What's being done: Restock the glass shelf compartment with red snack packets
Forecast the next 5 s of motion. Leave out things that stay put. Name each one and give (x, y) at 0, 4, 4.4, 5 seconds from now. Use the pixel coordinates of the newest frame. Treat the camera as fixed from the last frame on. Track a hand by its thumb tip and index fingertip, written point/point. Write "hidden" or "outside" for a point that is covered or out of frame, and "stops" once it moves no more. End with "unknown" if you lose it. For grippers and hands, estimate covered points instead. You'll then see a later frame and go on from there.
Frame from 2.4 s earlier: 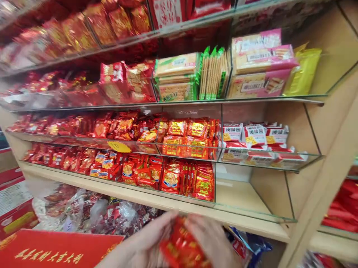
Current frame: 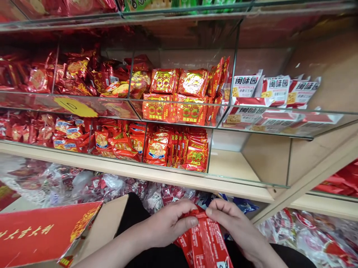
red and gold snack packet: (208, 242) (154, 109) stops
right hand: (205, 209)/(212, 222) (139, 99)/(140, 101) (161, 172)/(165, 163) (205, 211)/(202, 212)

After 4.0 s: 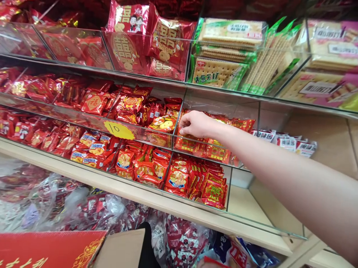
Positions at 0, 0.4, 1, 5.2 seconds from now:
red and gold snack packet: hidden hidden outside (189, 140)
right hand: (180, 132)/(179, 133) (208, 205)/(205, 196) (230, 257)/(225, 257) (198, 141)/(194, 137)

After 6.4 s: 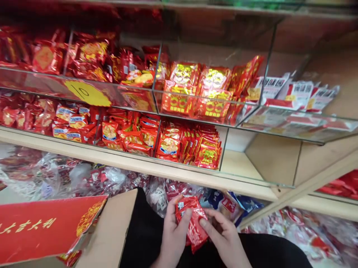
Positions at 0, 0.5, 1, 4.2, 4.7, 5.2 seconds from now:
red and gold snack packet: (195, 224) (208, 230) (199, 219) (181, 79) (178, 79) (182, 76)
red and gold snack packet: (183, 208) (195, 210) (194, 239) hidden hidden (194, 219)
left hand: (188, 207)/(181, 196) (200, 212)/(202, 214) (193, 208)/(197, 208) unknown
right hand: (201, 221)/(196, 215) (215, 213)/(213, 217) (207, 236)/(204, 223) (190, 73)/(186, 68) (191, 64)/(188, 55) (196, 213)/(191, 211)

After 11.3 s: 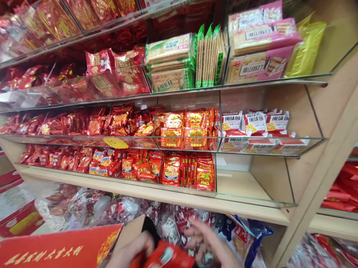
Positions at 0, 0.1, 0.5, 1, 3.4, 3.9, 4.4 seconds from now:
red and gold snack packet: hidden (193, 241) (221, 225) (217, 233) (191, 120) (196, 120) (196, 120)
red and gold snack packet: hidden (166, 241) (210, 248) (202, 250) hidden hidden (202, 243)

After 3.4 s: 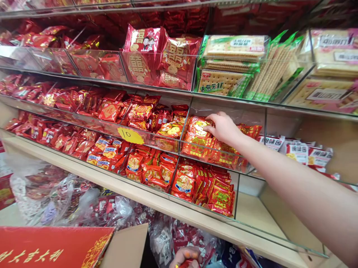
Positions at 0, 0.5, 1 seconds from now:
red and gold snack packet: (219, 130) (228, 132) (228, 132)
right hand: (204, 128)/(206, 121) (210, 247)/(206, 233) (229, 265)/outside

